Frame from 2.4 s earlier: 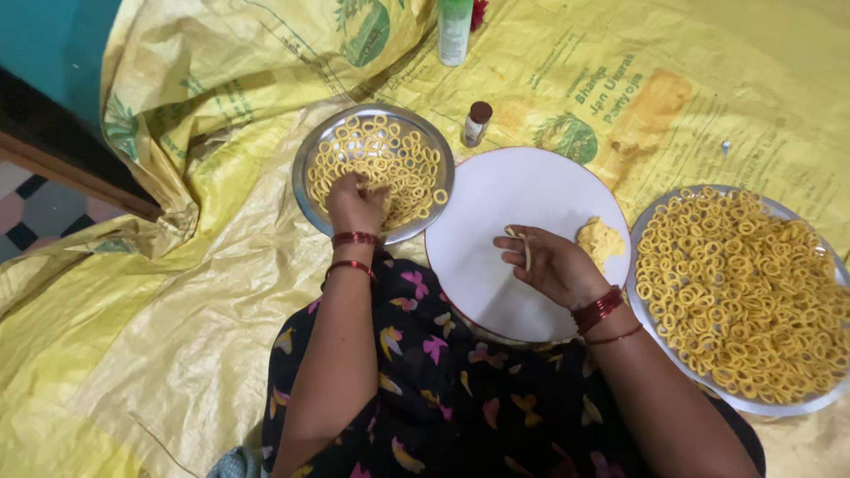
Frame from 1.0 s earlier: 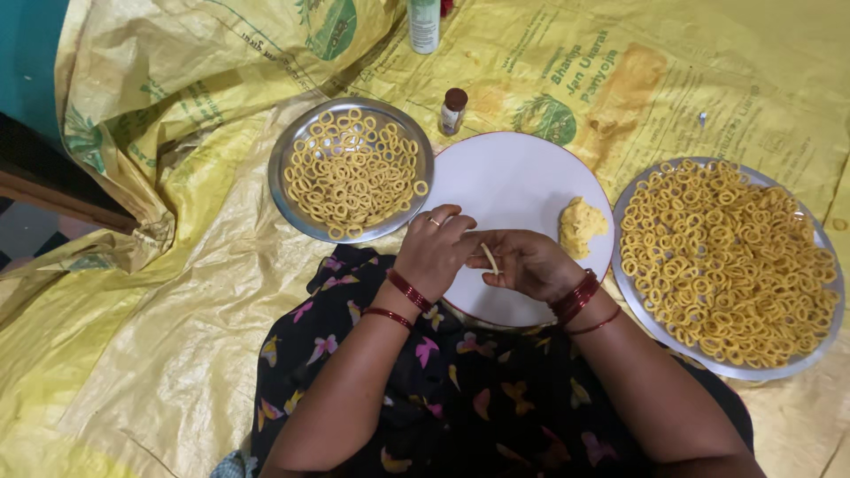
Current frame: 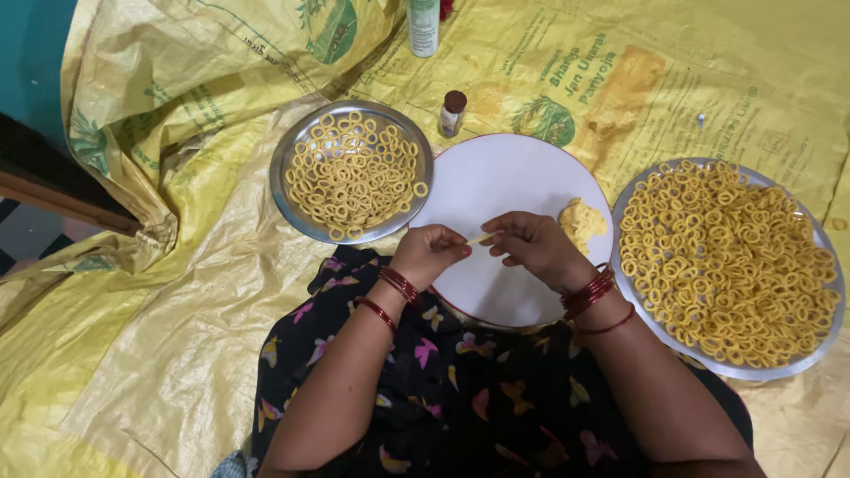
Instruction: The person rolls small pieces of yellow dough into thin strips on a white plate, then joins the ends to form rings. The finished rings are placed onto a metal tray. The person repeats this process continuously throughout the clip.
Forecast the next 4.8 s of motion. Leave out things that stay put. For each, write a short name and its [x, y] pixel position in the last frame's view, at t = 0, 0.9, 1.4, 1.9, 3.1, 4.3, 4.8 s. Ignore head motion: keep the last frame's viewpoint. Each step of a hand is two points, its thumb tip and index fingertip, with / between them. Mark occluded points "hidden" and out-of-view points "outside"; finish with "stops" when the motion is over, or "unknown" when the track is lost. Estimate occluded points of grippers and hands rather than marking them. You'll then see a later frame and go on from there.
short yellow dough strip: [478, 239] [473, 241] [475, 245] [467, 255] hidden hidden hidden
left hand: [468, 251]/[464, 247] [461, 237]/[472, 231] [470, 252]/[479, 251] [462, 244]/[476, 246] [339, 173]/[333, 175] [326, 168]/[337, 180] [276, 174]/[289, 179]
right hand: [498, 243]/[486, 230] [495, 240]/[483, 235] [482, 247]/[477, 222] [499, 248]/[499, 202] [647, 166]/[648, 150] [604, 212]/[603, 219] [598, 215]/[608, 226]

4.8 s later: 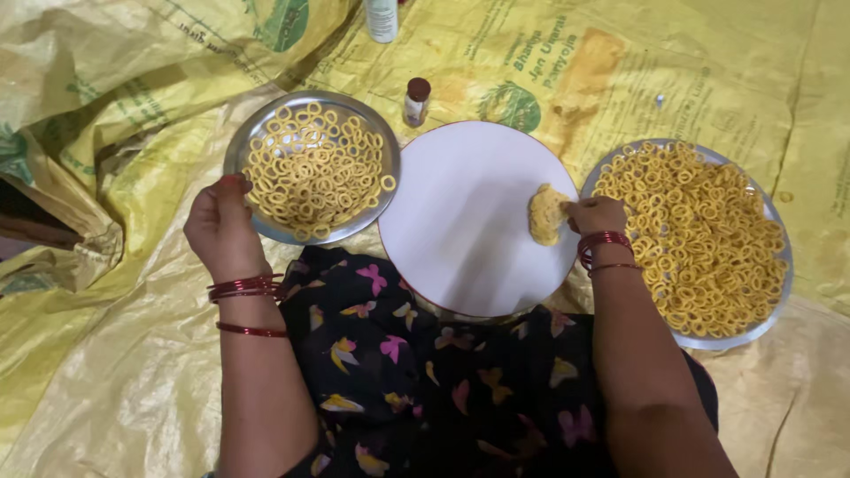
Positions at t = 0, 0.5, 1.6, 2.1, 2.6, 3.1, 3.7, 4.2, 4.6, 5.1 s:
small yellow dough piece: hidden hidden hidden hidden [567, 217] [583, 219] [515, 222] hidden hidden hidden
left hand: [230, 179]/[245, 184] [288, 179]/[300, 185] [316, 182]/[326, 193] [325, 187]/[332, 194] [325, 185]/[332, 196] [325, 188]/[332, 198] [328, 188]/[335, 197] stops
right hand: [564, 207]/[574, 217] [558, 208]/[569, 218] [560, 215]/[576, 208] [584, 229]/[591, 227] [562, 226]/[572, 209] [592, 216]/[596, 215] [530, 211]/[525, 209] [474, 276]/[469, 249] [482, 264]/[480, 232] [469, 283]/[471, 249]

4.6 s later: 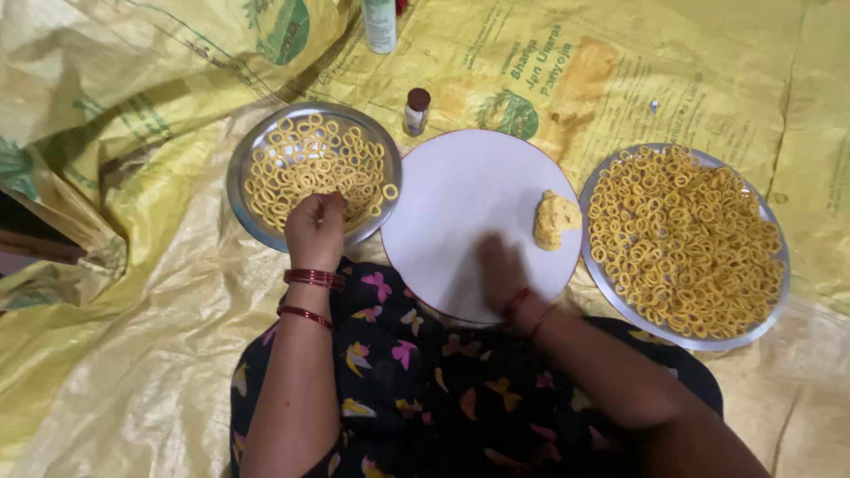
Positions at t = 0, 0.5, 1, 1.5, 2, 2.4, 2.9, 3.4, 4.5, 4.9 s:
left hand: [335, 195]/[340, 206] [338, 197]/[342, 207] [345, 198]/[345, 209] [343, 197]/[346, 208] [345, 198]/[344, 211] [348, 198]/[346, 208] [350, 198]/[349, 208] [349, 198]/[347, 214] [359, 206]/[356, 213] [451, 203]/[451, 204]
right hand: [483, 269]/[480, 237] [471, 288]/[472, 254] [481, 277]/[488, 242] [471, 278]/[472, 243] [460, 286]/[458, 249] [477, 262]/[478, 227] [467, 273]/[472, 239] [458, 253]/[485, 220] [540, 229]/[526, 228] [544, 223]/[544, 223]

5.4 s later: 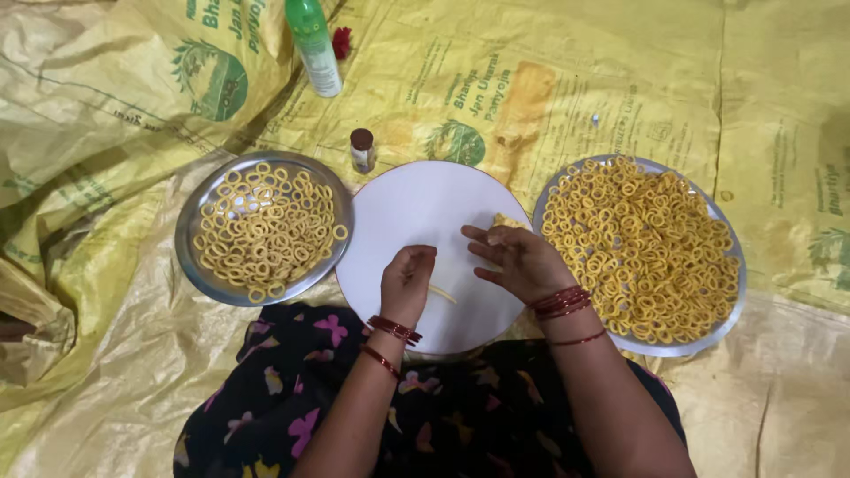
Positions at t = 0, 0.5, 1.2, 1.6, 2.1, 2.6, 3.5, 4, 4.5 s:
left hand: [430, 257]/[435, 254] [442, 263]/[447, 262] [441, 263]/[442, 258] [464, 274]/[464, 257] [455, 273]/[462, 256] [418, 246]/[428, 241] [457, 324]/[433, 286] [460, 312]/[443, 267] [465, 356]/[435, 313]
right hand: [501, 232]/[494, 243] [494, 239]/[493, 250] [510, 218]/[469, 242] [497, 235]/[461, 266] [507, 228]/[466, 260] [673, 207]/[711, 188] [550, 203]/[587, 168] [559, 199]/[594, 169] [555, 195]/[585, 164]

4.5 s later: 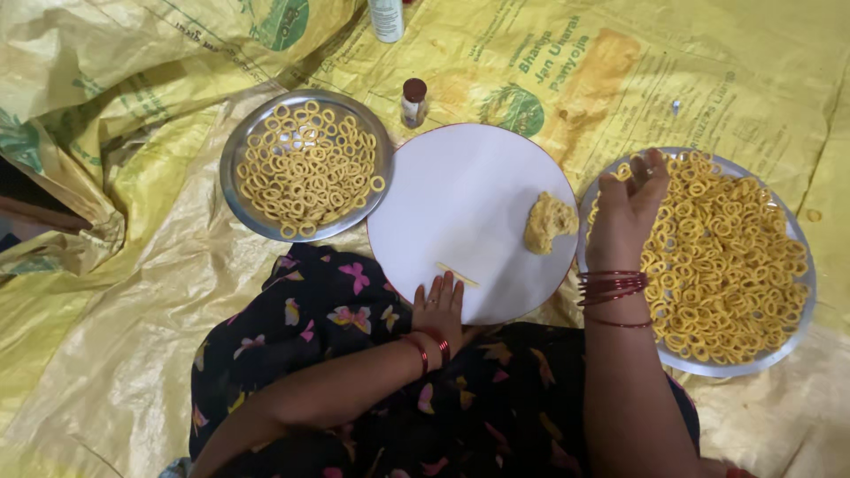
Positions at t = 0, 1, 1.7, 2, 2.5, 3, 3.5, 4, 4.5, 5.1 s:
small yellow dough piece: [457, 274] hidden [467, 236] [461, 239] [466, 253] [471, 268] [493, 248] [462, 283] [493, 259] [471, 279]
left hand: [479, 330]/[458, 282] [505, 290]/[495, 242] [508, 292]/[496, 243] [503, 296]/[492, 247] [494, 280]/[486, 230] [462, 331]/[456, 277] [498, 262]/[486, 216] [456, 344]/[465, 296] [503, 285]/[491, 236] [466, 324]/[456, 272]

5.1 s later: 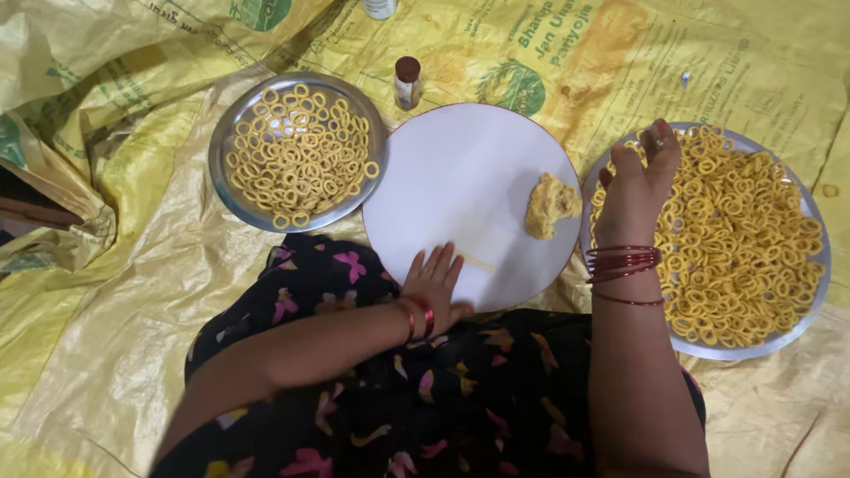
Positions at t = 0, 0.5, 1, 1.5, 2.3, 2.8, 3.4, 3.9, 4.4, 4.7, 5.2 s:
small yellow dough piece: [473, 262] [473, 255] [495, 239] [467, 256] [478, 237] [468, 246] stops
left hand: [468, 307]/[458, 255] [464, 312]/[466, 260] [505, 266]/[492, 219] [466, 316]/[451, 262] [480, 263]/[463, 214] [466, 325]/[462, 272] [446, 248]/[445, 212] [436, 231]/[435, 225] [438, 231]/[438, 227] [425, 219]/[431, 213] [433, 222]/[437, 210]
right hand: [621, 149]/[661, 121] [620, 152]/[658, 124] [614, 151]/[652, 123] [613, 154]/[652, 124] [603, 157]/[638, 129] [603, 158]/[636, 128] [601, 159]/[633, 132] [589, 164]/[607, 140] [587, 167]/[601, 143] stops

